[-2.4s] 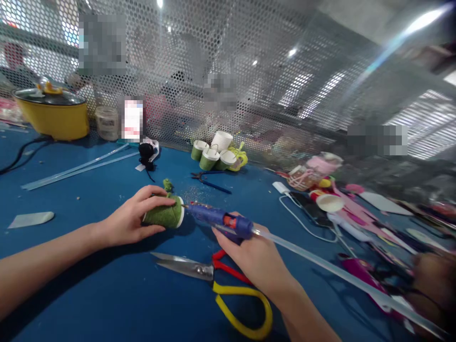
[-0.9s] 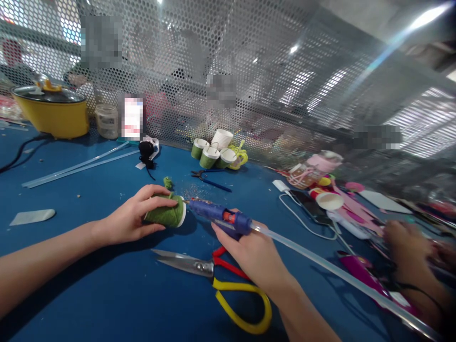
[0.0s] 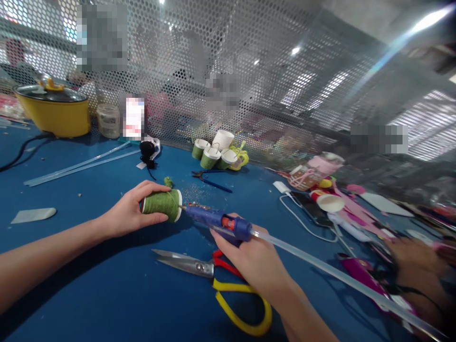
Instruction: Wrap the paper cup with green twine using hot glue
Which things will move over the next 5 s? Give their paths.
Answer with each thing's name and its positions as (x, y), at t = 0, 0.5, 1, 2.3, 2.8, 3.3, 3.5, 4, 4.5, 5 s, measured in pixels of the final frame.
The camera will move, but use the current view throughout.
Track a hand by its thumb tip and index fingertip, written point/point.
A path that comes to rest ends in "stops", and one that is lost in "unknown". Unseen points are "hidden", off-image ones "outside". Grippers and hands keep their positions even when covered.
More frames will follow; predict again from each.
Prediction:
paper cup wrapped in green twine: (163, 205) (165, 206) (167, 209) (164, 204) (165, 207) (169, 212) (170, 214) (171, 214) (164, 204) (165, 206)
blue hot glue gun: (222, 223) (225, 222) (226, 218) (224, 223) (226, 223) (225, 217) (224, 216) (224, 212) (228, 212) (229, 194)
left hand: (167, 214)/(170, 192) (166, 217)/(172, 194) (163, 221)/(177, 204) (167, 213)/(170, 191) (167, 217)/(173, 194) (164, 222)/(179, 209) (164, 223)/(181, 213) (165, 224)/(182, 214) (166, 216)/(173, 194) (166, 218)/(172, 194)
right hand: (220, 228)/(211, 230) (223, 226)/(214, 229) (223, 222)/(215, 225) (222, 228)/(213, 231) (223, 225)/(215, 229) (223, 221)/(214, 224) (222, 223)/(212, 224) (216, 221)/(217, 230) (218, 221)/(218, 229) (226, 200)/(227, 212)

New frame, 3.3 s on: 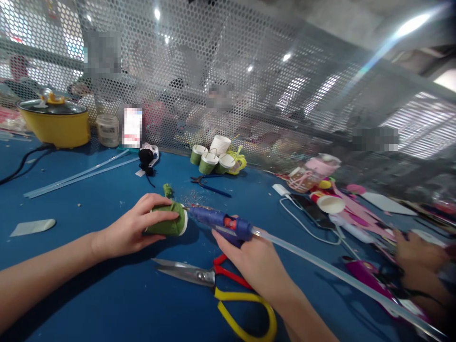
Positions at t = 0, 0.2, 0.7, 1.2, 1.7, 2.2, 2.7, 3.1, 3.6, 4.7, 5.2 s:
paper cup wrapped in green twine: (168, 219) (169, 221) (170, 222) (163, 212) (163, 214) (171, 225) (171, 227) (170, 231) (172, 239) (174, 237) (173, 234)
blue hot glue gun: (223, 223) (223, 223) (221, 218) (225, 217) (226, 199) (213, 207) (221, 209) stops
small bundle of green twine: (168, 190) (168, 190) (168, 190) (168, 190) (168, 190) (168, 190) (166, 194) (198, 217) (185, 209) stops
left hand: (163, 230)/(178, 217) (163, 231)/(179, 220) (164, 232)/(180, 221) (165, 224)/(171, 202) (165, 226)/(171, 202) (163, 235)/(179, 222) (165, 239)/(181, 221) (171, 244)/(173, 213) (171, 255)/(178, 220) (171, 253)/(181, 221) (172, 252)/(180, 217)
right hand: (222, 227)/(213, 231) (221, 229)/(211, 231) (215, 227)/(216, 236) (217, 228)/(217, 236) (225, 206)/(226, 218) (210, 202)/(213, 209) (173, 197)/(174, 201) (198, 182)/(200, 188) (194, 186)/(198, 193) (183, 201)/(188, 208) (182, 203)/(187, 209)

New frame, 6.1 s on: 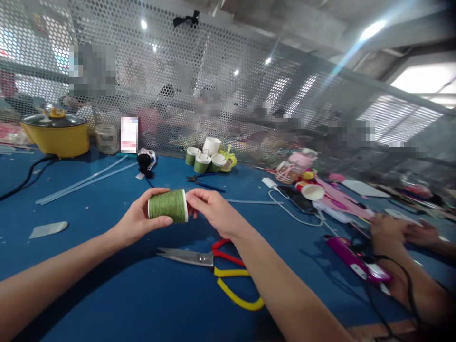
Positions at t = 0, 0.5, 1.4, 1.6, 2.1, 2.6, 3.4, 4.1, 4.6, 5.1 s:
paper cup wrapped in green twine: (168, 206) (167, 211) (163, 215) (164, 224) (161, 224) (161, 226) (160, 222) (161, 211) (160, 211) (165, 213)
small bundle of green twine: hidden hidden (177, 153) (181, 147) (176, 159) (169, 179) (181, 154) (184, 155) (181, 160) (176, 166)
left hand: (173, 218)/(169, 193) (163, 201)/(172, 200) (155, 198)/(172, 204) (158, 205)/(174, 209) (153, 205)/(172, 212) (154, 210)/(171, 214) (155, 206)/(170, 211) (154, 198)/(167, 203) (154, 197)/(168, 202) (161, 201)/(171, 202)
right hand: (185, 196)/(184, 207) (193, 201)/(190, 206) (175, 146)/(175, 149) (173, 147)/(176, 148) (171, 160)/(171, 159) (172, 165)/(173, 165) (180, 143)/(175, 142) (184, 124)/(179, 123) (174, 120)/(172, 118) (199, 168)/(204, 177)

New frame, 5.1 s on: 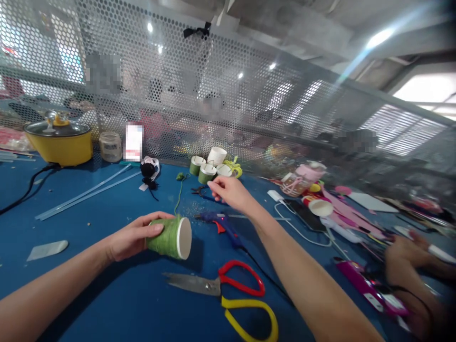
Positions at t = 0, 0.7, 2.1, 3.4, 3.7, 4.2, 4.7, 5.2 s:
paper cup wrapped in green twine: (170, 237) (177, 252) (170, 231) (168, 229) (168, 229) (168, 229) (169, 233) (171, 237)
blue hot glue gun: (221, 221) hidden (224, 210) (222, 242) (221, 244) (220, 246) (222, 242) (222, 239)
left hand: (166, 226)/(176, 222) (177, 256)/(172, 233) (175, 234)/(173, 216) (171, 229)/(168, 215) (171, 230)/(168, 215) (169, 230)/(168, 215) (172, 239)/(173, 220) (172, 246)/(177, 225)
right hand: (205, 184)/(210, 194) (175, 218)/(180, 226) (229, 229)/(225, 221) (220, 247)/(213, 250) (220, 247)/(214, 251) (218, 251)/(214, 254) (222, 246)/(216, 250) (220, 243)/(217, 247)

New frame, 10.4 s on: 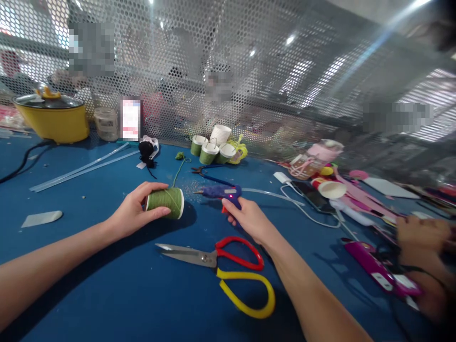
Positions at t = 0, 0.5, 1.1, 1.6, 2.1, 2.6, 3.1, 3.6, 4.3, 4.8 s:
paper cup wrapped in green twine: (165, 202) (170, 210) (171, 211) (173, 219) (174, 221) (174, 222) (174, 221) (173, 221) (168, 200) (169, 211)
left hand: (168, 207)/(167, 188) (172, 220)/(174, 192) (173, 220)/(172, 190) (175, 227)/(176, 198) (175, 236)/(177, 202) (174, 240)/(177, 204) (174, 237)/(178, 202) (175, 232)/(177, 201) (171, 207)/(169, 186) (176, 215)/(175, 196)
right hand: (221, 199)/(226, 209) (214, 197)/(216, 200) (186, 198)/(190, 202) (189, 193)/(189, 189) (190, 195)/(190, 191) (189, 199)/(188, 194) (188, 199)/(188, 195) (189, 198)/(188, 194) (175, 212)/(174, 213) (178, 230)/(178, 226)

